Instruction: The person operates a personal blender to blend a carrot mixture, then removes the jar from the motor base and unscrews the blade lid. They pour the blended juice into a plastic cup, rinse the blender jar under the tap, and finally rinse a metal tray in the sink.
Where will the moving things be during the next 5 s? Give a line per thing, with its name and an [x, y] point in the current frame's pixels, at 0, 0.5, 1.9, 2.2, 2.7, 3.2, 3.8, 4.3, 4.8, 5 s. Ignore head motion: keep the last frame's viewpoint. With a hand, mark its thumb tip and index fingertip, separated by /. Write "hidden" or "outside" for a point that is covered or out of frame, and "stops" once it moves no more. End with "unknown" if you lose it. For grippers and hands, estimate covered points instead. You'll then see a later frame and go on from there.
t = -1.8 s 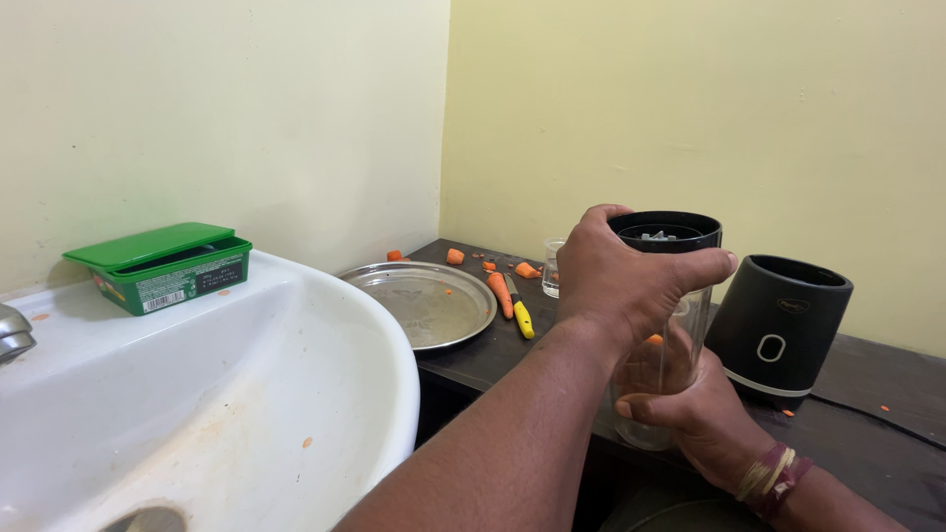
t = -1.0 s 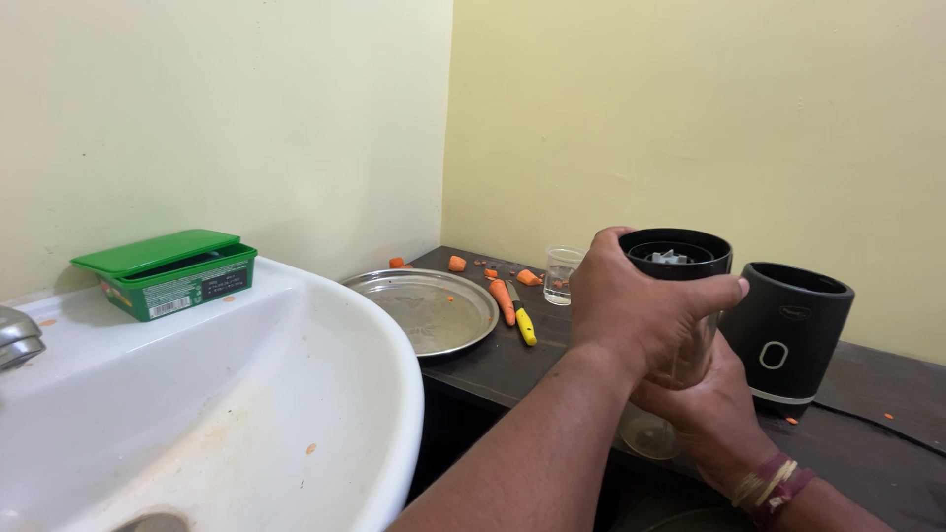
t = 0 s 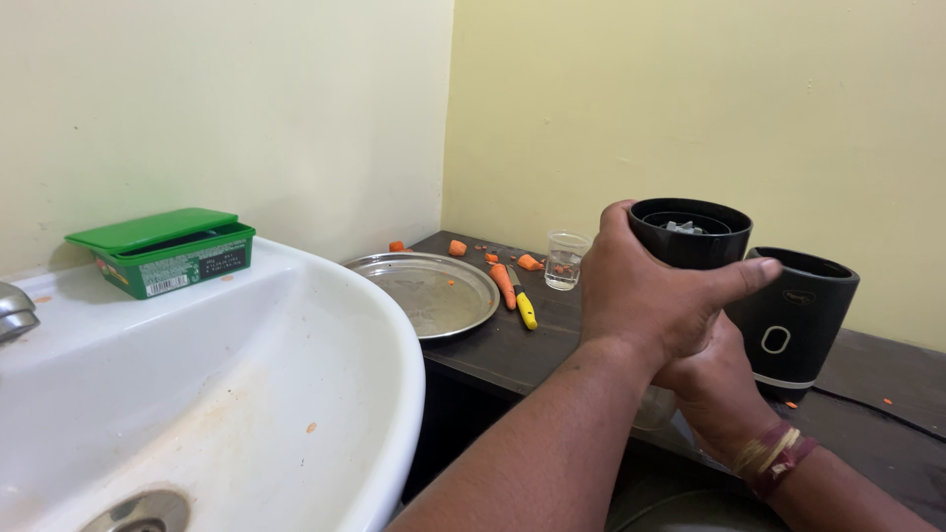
clear blender jar with black blade lid: [674, 318] [673, 326] [641, 266] [629, 267] [605, 267] [594, 264] [597, 267] [609, 251] [623, 245] [628, 242]
left hand: [769, 269]/[649, 220] [747, 293]/[663, 230] [633, 313]/[592, 269] [625, 319]/[584, 267] [617, 341]/[559, 269] [614, 338]/[572, 289] [614, 310]/[561, 275] [614, 300]/[575, 263] [614, 295]/[589, 262] [614, 294]/[594, 266]
right hand: [629, 361]/[651, 293] [627, 387]/[632, 317] [638, 315]/[662, 263] [624, 318]/[640, 262] [620, 330]/[626, 292] [607, 347]/[614, 301] [594, 352]/[589, 308] [589, 339]/[592, 307] [582, 336]/[587, 314] [582, 337]/[587, 318]

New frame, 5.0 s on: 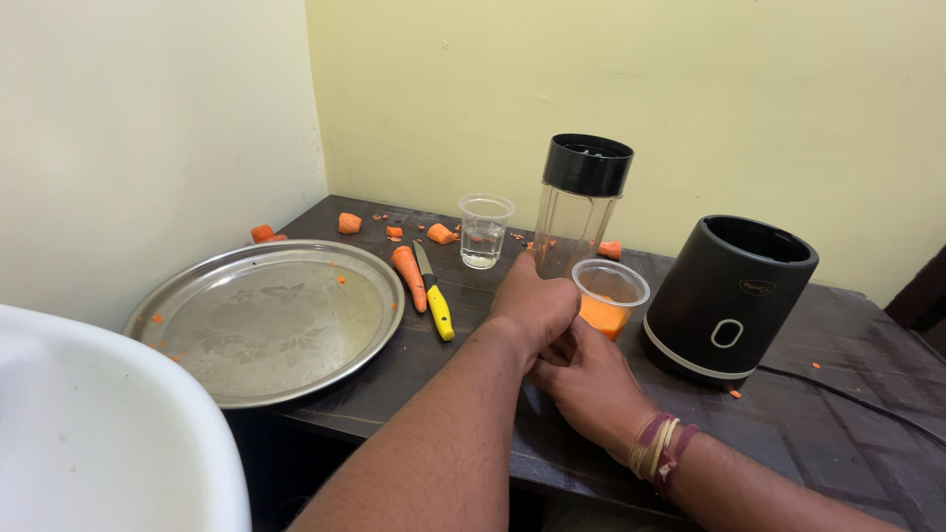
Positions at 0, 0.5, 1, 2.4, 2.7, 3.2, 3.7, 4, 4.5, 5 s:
clear blender jar with black blade lid: [573, 219] [582, 216] [608, 234] stops
round metal tray: [265, 321] [265, 321] [265, 321] [265, 321] [265, 321] [340, 369] [360, 358] [391, 350] [410, 326] [374, 287]
left hand: [562, 303]/[535, 258] [562, 304]/[535, 257] [546, 320]/[509, 275] [431, 422]/[401, 410] [464, 433]/[424, 421] [465, 437]/[445, 439] [436, 415]/[440, 413] [460, 411]/[458, 407] [463, 418]/[461, 407] [464, 447]/[436, 441]
right hand: [525, 360]/[530, 328] [524, 367]/[528, 332] [532, 349]/[534, 294] [490, 408]/[513, 331] [495, 412]/[514, 330] [492, 399]/[507, 328] [512, 349]/[507, 345] [503, 356]/[502, 363] [512, 353]/[510, 344] [496, 338]/[487, 330]

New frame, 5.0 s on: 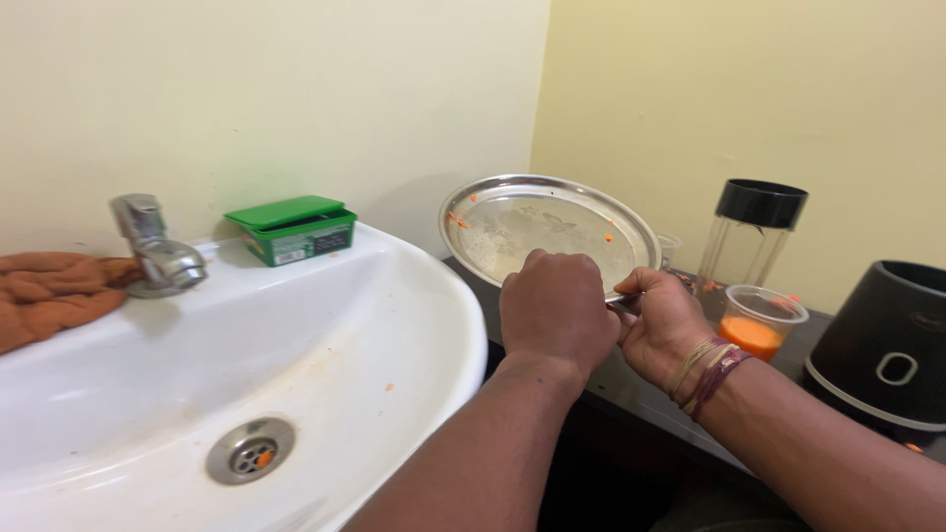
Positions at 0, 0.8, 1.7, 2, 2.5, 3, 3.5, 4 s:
round metal tray: [548, 236] [421, 289] [360, 386] [350, 396] [345, 395] [346, 396] [337, 386] [314, 330]
chrome tap lever: [136, 211] [144, 197] [129, 193] stops
left hand: [600, 312]/[584, 307] [177, 215]/[150, 217] [182, 195]/[130, 220] [185, 195]/[145, 234] [178, 214]/[177, 259] [180, 307]/[185, 334] [182, 327]/[124, 341] [143, 291]/[99, 316]
right hand: [624, 282]/[617, 280] [554, 274]/[523, 275] [507, 296]/[464, 309] [501, 299]/[464, 322] [493, 296]/[461, 317] [492, 299]/[452, 314] [490, 304]/[453, 306] [468, 289]/[448, 327]

